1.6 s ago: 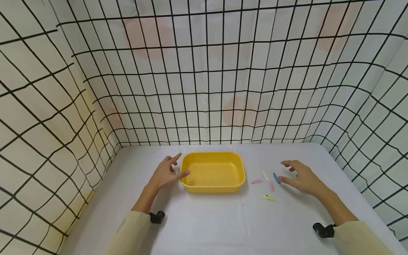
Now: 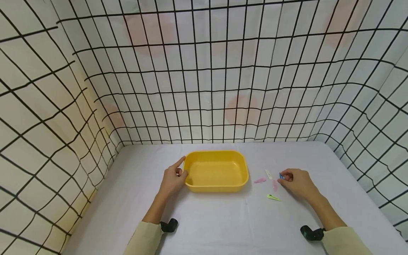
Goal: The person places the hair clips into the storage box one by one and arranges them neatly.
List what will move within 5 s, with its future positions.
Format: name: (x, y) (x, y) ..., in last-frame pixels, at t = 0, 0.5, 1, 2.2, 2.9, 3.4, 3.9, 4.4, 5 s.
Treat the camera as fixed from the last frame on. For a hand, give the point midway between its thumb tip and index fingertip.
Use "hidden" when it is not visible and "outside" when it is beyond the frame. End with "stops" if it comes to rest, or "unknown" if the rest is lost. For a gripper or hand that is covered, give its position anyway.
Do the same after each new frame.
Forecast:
blue hair clip: (282, 176) (283, 175) (282, 172) (244, 162) (219, 167) (205, 170) (197, 174) stops
right hand: (282, 178) (286, 178) (285, 173) (247, 161) (221, 165) (208, 169) (200, 173) (199, 175) (202, 173)

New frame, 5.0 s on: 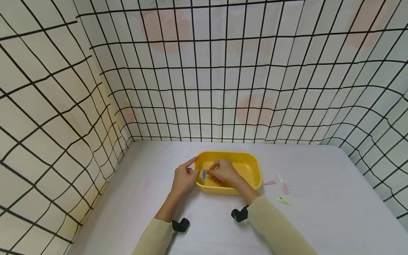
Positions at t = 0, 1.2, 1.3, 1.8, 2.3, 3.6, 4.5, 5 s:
pink hair clip: (286, 188) (286, 188) (286, 188) (286, 188) (286, 188) (287, 187) (284, 181) (279, 173)
right hand: (211, 172) (255, 162) (260, 162) (279, 170) (286, 182) (290, 189) (287, 181) (280, 170)

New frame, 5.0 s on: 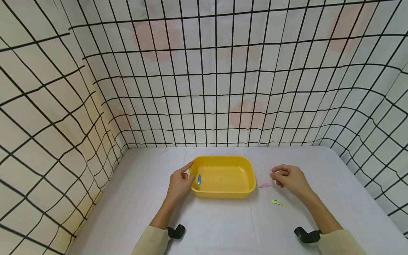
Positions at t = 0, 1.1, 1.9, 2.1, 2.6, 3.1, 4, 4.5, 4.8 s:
pink hair clip: (272, 175) (242, 165) (224, 168) (220, 169) (213, 172) (208, 178) (205, 180) stops
right hand: (274, 172) (247, 163) (227, 167) (223, 168) (215, 171) (210, 176) (209, 178) (216, 174) (220, 172)

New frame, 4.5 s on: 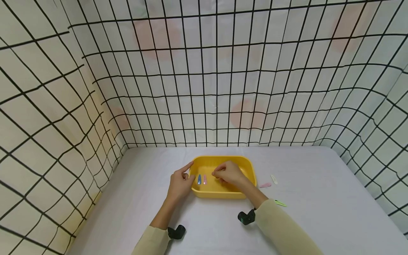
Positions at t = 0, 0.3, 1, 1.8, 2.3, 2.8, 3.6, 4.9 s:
white hair clip: (274, 179) (274, 179) (274, 179) (274, 179) (274, 179) (273, 178) (274, 179) (271, 171)
right hand: (216, 174) (221, 172) (239, 164) (266, 167) (275, 174) (277, 178) (278, 181) (275, 170)

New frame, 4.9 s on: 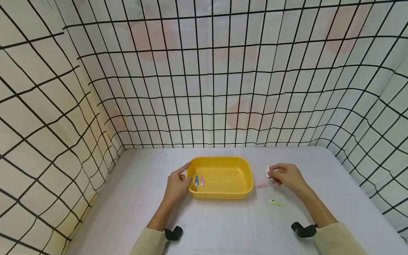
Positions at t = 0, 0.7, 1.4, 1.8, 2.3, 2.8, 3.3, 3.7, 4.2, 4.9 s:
white hair clip: (268, 171) (253, 165) (231, 167) (221, 171) (211, 175) (207, 179) stops
right hand: (271, 171) (256, 164) (235, 167) (225, 171) (215, 175) (211, 179) (210, 181) (211, 180) (222, 177) (243, 169)

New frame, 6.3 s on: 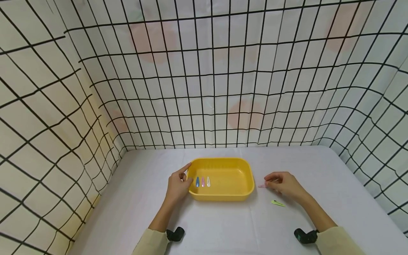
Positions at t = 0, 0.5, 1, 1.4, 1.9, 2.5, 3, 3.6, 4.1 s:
pink hair clip: (263, 186) (262, 184) (263, 183) (264, 183) (264, 177) (263, 170) (252, 167) (233, 167) (222, 170)
right hand: (267, 182) (265, 186) (266, 186) (267, 185) (267, 179) (266, 169) (255, 166) (237, 168) (226, 170)

